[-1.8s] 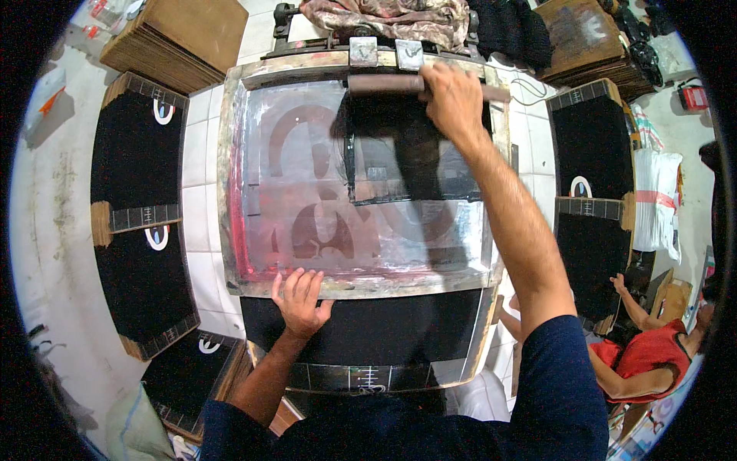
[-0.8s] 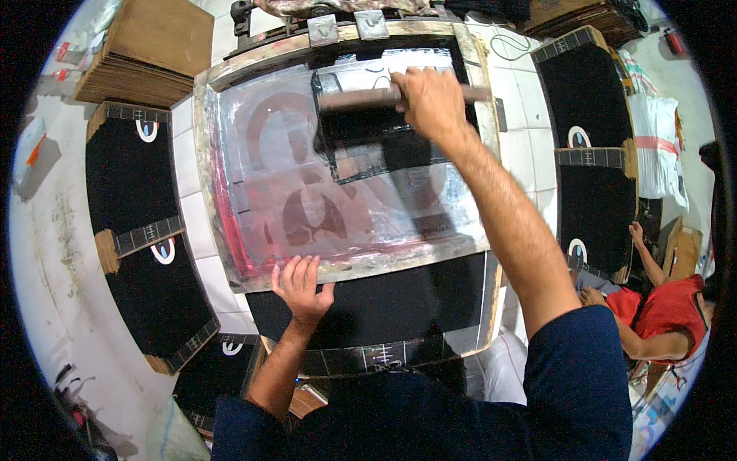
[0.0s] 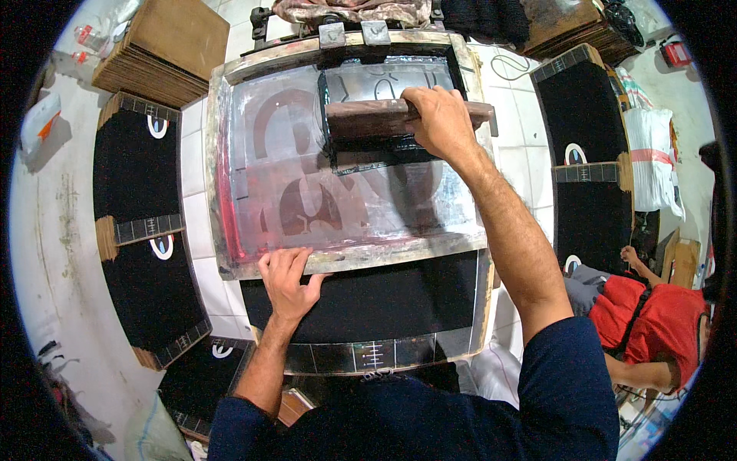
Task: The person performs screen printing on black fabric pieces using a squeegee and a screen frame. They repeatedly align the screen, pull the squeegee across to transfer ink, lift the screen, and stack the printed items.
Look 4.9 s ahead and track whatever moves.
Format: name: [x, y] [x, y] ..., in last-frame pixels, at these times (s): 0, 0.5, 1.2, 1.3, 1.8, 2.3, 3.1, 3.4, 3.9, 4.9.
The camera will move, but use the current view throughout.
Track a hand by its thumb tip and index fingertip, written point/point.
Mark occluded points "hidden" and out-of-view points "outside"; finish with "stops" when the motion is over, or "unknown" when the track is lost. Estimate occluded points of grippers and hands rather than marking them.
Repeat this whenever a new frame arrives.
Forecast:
wooden squeegee: [409, 115] [394, 72] [393, 52] stops
screen printing frame: [349, 159] [349, 155] [351, 160] [343, 123] outside outside outside outside outside outside
board with black fabric: hidden hidden hidden hidden hidden hidden [124, 314] [196, 262] [355, 223] [359, 214]
left hand: [320, 272]/[309, 251] [320, 275]/[309, 253] [314, 281]/[293, 249] [264, 266]/[216, 214] [269, 311]/[269, 311] [275, 314]/[277, 311] [132, 435]/[136, 427] [180, 387]/[182, 380] [272, 323]/[260, 330] [274, 315]/[252, 311]
right hand: [418, 123]/[409, 103] [403, 86]/[397, 61] [433, 234]/[449, 203] [490, 171]/[515, 126] unknown

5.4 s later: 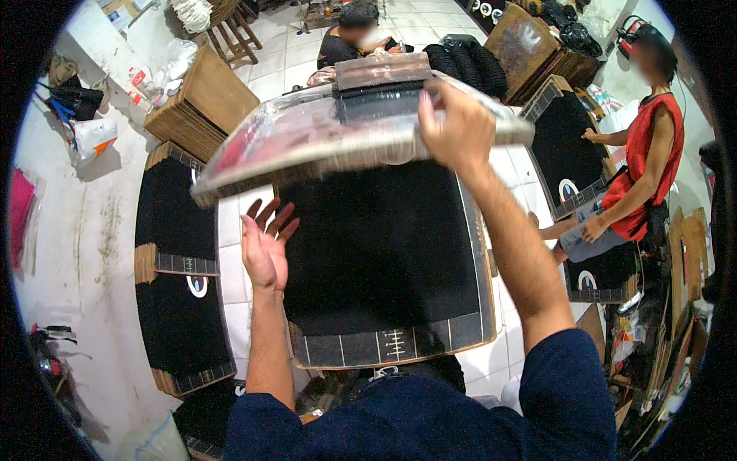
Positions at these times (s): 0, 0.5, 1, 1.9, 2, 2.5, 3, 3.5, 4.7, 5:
wooden squeegee: [383, 71] [383, 71] [387, 109] [383, 117] [381, 106] [383, 106] [395, 141] [393, 134] [398, 140] [385, 109]
screen printing frame: [357, 124] [368, 186] stops
left hand: [242, 221]/[262, 199] [317, 262]/[331, 284] [359, 271]/[356, 252] [364, 276]/[360, 254] [363, 277]/[360, 255] [361, 280]/[360, 258] [361, 276]/[359, 256] [360, 275]/[358, 256] [359, 268]/[355, 249] [359, 268]/[354, 250]
right hand: [423, 102]/[431, 94] [409, 149]/[412, 121] [399, 128]/[396, 116] [397, 141]/[395, 131] [391, 124]/[390, 113] [393, 126]/[388, 113] [408, 166]/[399, 152] [400, 144]/[392, 135] [403, 146]/[395, 132] [388, 109]/[383, 89]

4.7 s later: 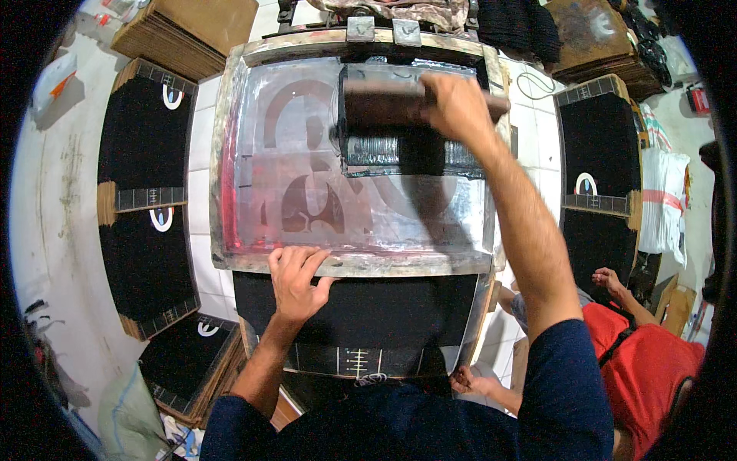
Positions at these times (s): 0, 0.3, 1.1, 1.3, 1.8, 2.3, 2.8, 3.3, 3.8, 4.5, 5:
wooden squeegee: [424, 101] [415, 44] outside stops
screen printing frame: [357, 156] [358, 157] [335, 30] outside outside outside outside outside outside outside [369, 158]
board with black fabric: hidden hidden hidden hidden hidden [213, 238] [111, 283] [299, 231] [365, 228] [371, 216] [359, 312]
left hand: [327, 275]/[325, 253] [327, 277]/[323, 255] [177, 240]/[122, 240] [253, 288]/[257, 291] [268, 315]/[273, 308] [189, 310]/[192, 309] [113, 420]/[113, 414] [214, 331]/[220, 330] [265, 339]/[247, 329] [261, 310]/[235, 300] [235, 245]/[264, 233]
right hand: [429, 108]/[422, 84] [419, 46]/[419, 15] outside unknown

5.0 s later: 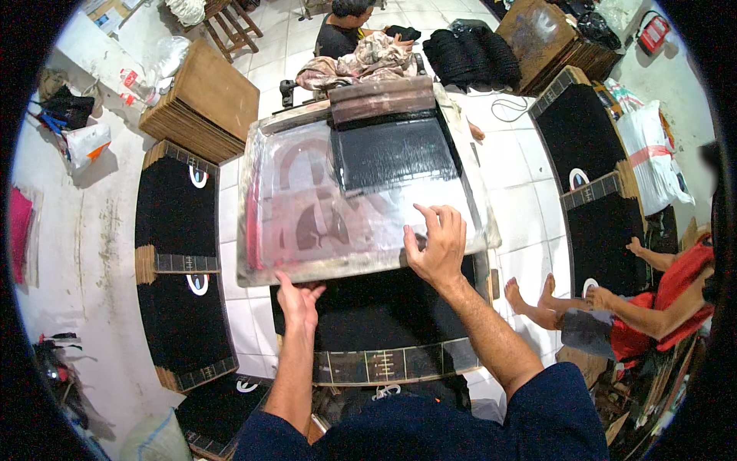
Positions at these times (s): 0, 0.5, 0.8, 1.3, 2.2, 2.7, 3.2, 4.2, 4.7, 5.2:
wooden squeegee: [381, 100] [383, 111] [387, 137] [394, 173] [373, 111] [383, 156] [385, 135] [388, 123] [401, 184] [398, 155]
left hand: [273, 268]/[296, 263] [337, 290]/[323, 271] [340, 291]/[332, 272] [343, 291]/[335, 271] [340, 295]/[333, 276] [337, 292]/[330, 276] [338, 293]/[330, 279] [342, 295]/[331, 281] [343, 291]/[333, 273] [339, 288]/[328, 271]
right hand: [411, 222]/[418, 198] [388, 117]/[379, 94] [400, 147]/[395, 135] [408, 189]/[404, 173] [387, 117]/[379, 105] [388, 161]/[376, 157] [399, 139]/[386, 133] [395, 127]/[388, 115] [413, 188]/[401, 179] [407, 162]/[398, 146]

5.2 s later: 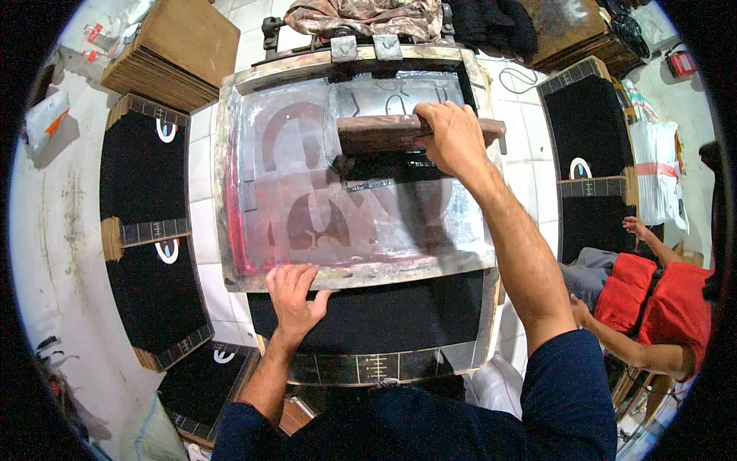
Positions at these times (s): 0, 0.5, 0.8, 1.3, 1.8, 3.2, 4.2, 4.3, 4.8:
wooden squeegee: [419, 131] [406, 86] [402, 56] [402, 56] [402, 56] [402, 56] [402, 56] [402, 56] hidden
screen printing frame: [357, 173] [357, 171] [357, 174] [383, 173] [377, 173] [376, 172] [371, 173] [364, 149] outside
board with black fabric: [371, 320] [371, 320] [371, 320] [404, 308] [491, 205] [505, 210] [622, 250] stops
left hand: [328, 287]/[315, 270] [326, 290]/[316, 271] [322, 292]/[313, 272] [316, 292]/[301, 271] [294, 298]/[285, 273] [294, 304]/[286, 279] [319, 291]/[299, 272] [312, 281]/[283, 252] [280, 311]/[289, 311]
right hand: [425, 139]/[418, 116] [414, 94]/[405, 72] [437, 63]/[446, 35] [486, 230]/[493, 219] [529, 221]/[532, 215] [559, 232]/[557, 235] [400, 269]/[418, 237] [419, 235]/[442, 201] outside

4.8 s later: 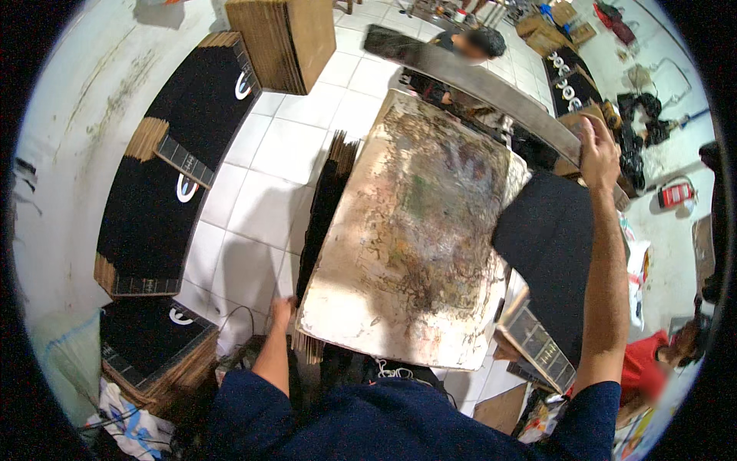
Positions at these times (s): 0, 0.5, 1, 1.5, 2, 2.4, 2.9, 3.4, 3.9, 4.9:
screen printing frame: [489, 95] [502, 76] [509, 71] [502, 74] [505, 78] [521, 86] [501, 72] [491, 68] [500, 71] [425, 194]
board with black fabric: hidden [319, 234] [238, 244] [152, 290] [345, 231] [409, 241] [409, 241] [409, 242] [412, 238] [403, 308]
left hand: [288, 290]/[293, 295] [292, 310]/[282, 301] [169, 302]/[167, 308] outside [226, 321]/[231, 324] [295, 293]/[289, 299] [302, 300]/[284, 299] [302, 300]/[283, 293] [302, 297]/[279, 282] [350, 255]/[335, 256]
right hand: [585, 120]/[584, 116] [599, 94]/[598, 91] [583, 69]/[587, 67] [577, 57]/[579, 62] [580, 81]/[584, 76] [595, 79]/[590, 83] [594, 56]/[596, 72] [595, 50]/[598, 62] [600, 54]/[601, 65] [485, 164]/[502, 140]

